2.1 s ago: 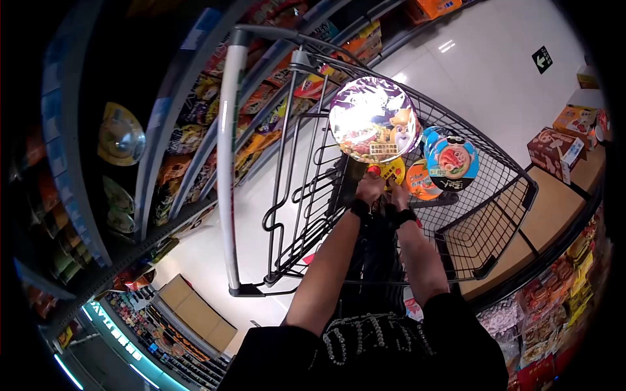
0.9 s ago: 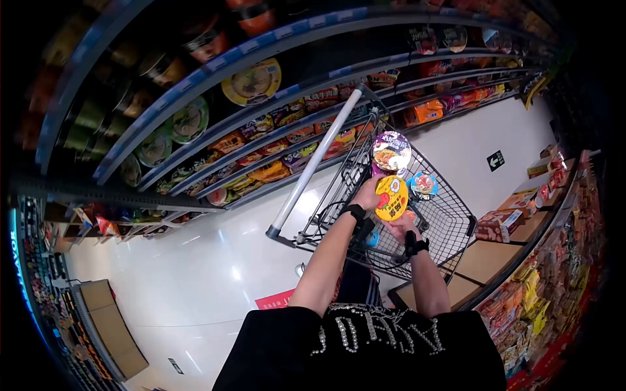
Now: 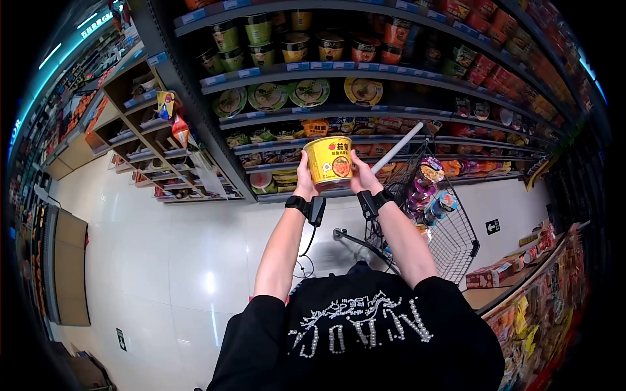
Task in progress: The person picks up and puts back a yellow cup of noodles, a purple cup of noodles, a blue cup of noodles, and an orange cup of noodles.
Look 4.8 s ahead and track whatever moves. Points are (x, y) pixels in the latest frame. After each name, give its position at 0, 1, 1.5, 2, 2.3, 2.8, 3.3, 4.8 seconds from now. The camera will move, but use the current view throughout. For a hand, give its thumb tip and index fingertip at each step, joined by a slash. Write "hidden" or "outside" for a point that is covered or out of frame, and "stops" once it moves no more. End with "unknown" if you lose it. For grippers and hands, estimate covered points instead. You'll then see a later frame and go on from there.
yellow noodle cup: (330, 160) (321, 172) (346, 70) outside outside stops
left hand: (307, 148)/(328, 149) (299, 159)/(315, 161) (350, 65)/(335, 56) outside outside (351, 8)/(348, 4) (359, 154)/(362, 151) (423, 178)/(417, 172)
right hand: (353, 149)/(341, 151) (345, 161)/(338, 161) (364, 65)/(366, 59) outside outside outside (418, 156)/(419, 152) (432, 192)/(436, 187)

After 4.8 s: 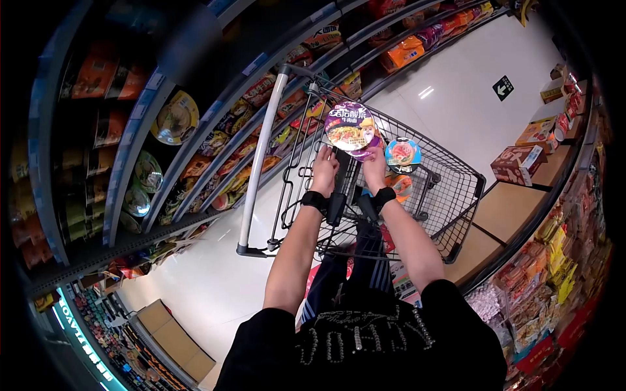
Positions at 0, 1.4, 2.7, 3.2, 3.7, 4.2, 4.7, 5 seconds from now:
dark purple noodle cup: (352, 129) (250, 212) hidden hidden hidden hidden hidden hidden
left hand: (334, 158)/(326, 144) (236, 216)/(231, 188) unknown
right hand: (370, 153)/(375, 139) (282, 180)/(262, 174) unknown

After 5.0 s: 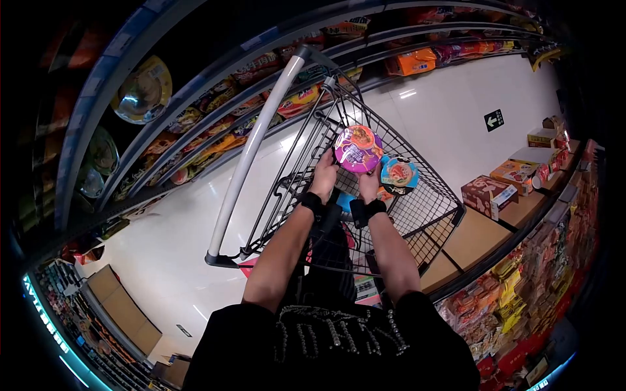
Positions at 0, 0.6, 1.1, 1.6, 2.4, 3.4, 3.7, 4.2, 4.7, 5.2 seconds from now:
magenta noodle cup: (358, 149) (355, 163) (322, 225) (241, 275) (159, 288) (79, 296) hidden hidden hidden hidden
left hand: (336, 166)/(330, 146) (337, 183)/(331, 157) (292, 211)/(294, 190) (197, 279)/(200, 243) (133, 288)/(138, 276) (64, 302)/(48, 246) unknown
right hand: (360, 169)/(377, 154) (355, 186)/(365, 157) (341, 221)/(342, 200) (277, 262)/(269, 243) (158, 274)/(154, 259) (74, 322)/(28, 223) unknown

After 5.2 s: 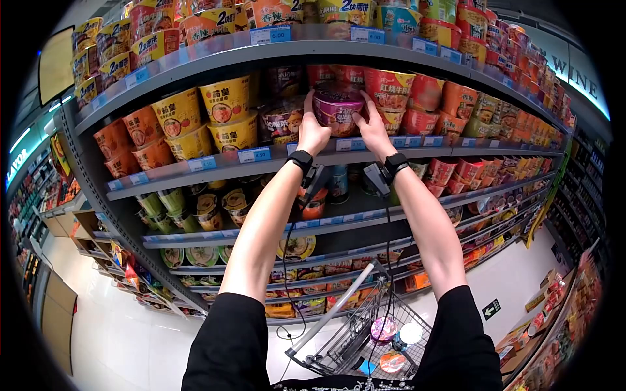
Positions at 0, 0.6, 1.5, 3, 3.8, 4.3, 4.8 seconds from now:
magenta noodle cup: (337, 111) (335, 120) (336, 126) stops
magenta noodle cup: (382, 328) (382, 328) (382, 328) (383, 335) (384, 337) (332, 342) (266, 343)
left hand: (338, 118)/(313, 88) (336, 109)/(307, 97) (336, 162)/(335, 154) (377, 335)/(375, 325) (376, 342)/(372, 326) (312, 334)/(318, 330) (246, 336)/(257, 329)
right hand: (355, 110)/(364, 88) (352, 104)/(363, 93) (371, 182)/(371, 172) (392, 343)/(390, 341) (393, 347)/(392, 337) (358, 334)/(339, 328) (292, 327)/(279, 325)

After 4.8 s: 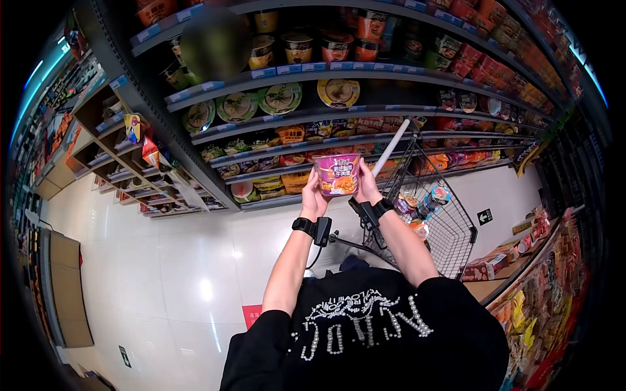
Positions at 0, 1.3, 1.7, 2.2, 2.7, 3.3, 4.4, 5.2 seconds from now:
magenta noodle cup: (337, 175) (385, 3) outside outside stops
dark purple noodle cup: (407, 204) (407, 204) (407, 204) (407, 204) (407, 204) (407, 204) (396, 217) (412, 221)
left hand: (315, 169)/(324, 162) (376, 5)/outside outside outside (394, 58)/(397, 56) (406, 189)/(408, 188) (398, 220)/(387, 220) (402, 219)/(402, 212)
right hand: (362, 155)/(345, 157) (390, 9)/outside outside outside (417, 82)/(413, 80) (418, 224)/(416, 220) (408, 208)/(407, 200) (427, 214)/(420, 205)

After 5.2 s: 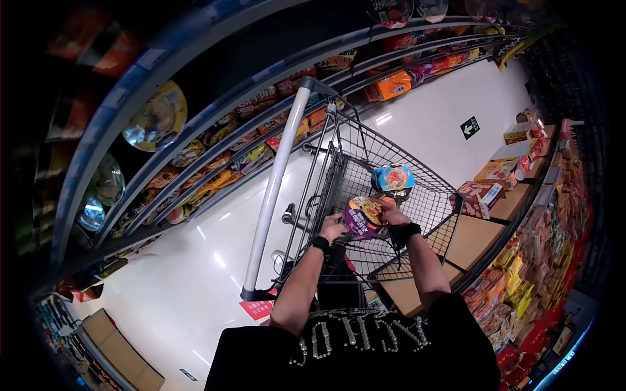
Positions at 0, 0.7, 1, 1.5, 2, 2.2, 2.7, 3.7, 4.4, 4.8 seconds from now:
dark purple noodle cup: (365, 217) (306, 281) (232, 305) (203, 310) (198, 309) (202, 296) (205, 296) hidden hidden hidden
left hand: (346, 228)/(347, 211) (278, 289)/(285, 270) (190, 319)/(220, 304) (168, 315)/(166, 296) (165, 316)/(163, 297) (167, 315)/(164, 293) (167, 311)/(167, 289) unknown
right hand: (382, 217)/(370, 199) (349, 264)/(326, 257) (257, 285)/(233, 278) (214, 306)/(191, 296) (208, 308)/(185, 298) (215, 280)/(198, 269) (215, 285)/(199, 273) unknown

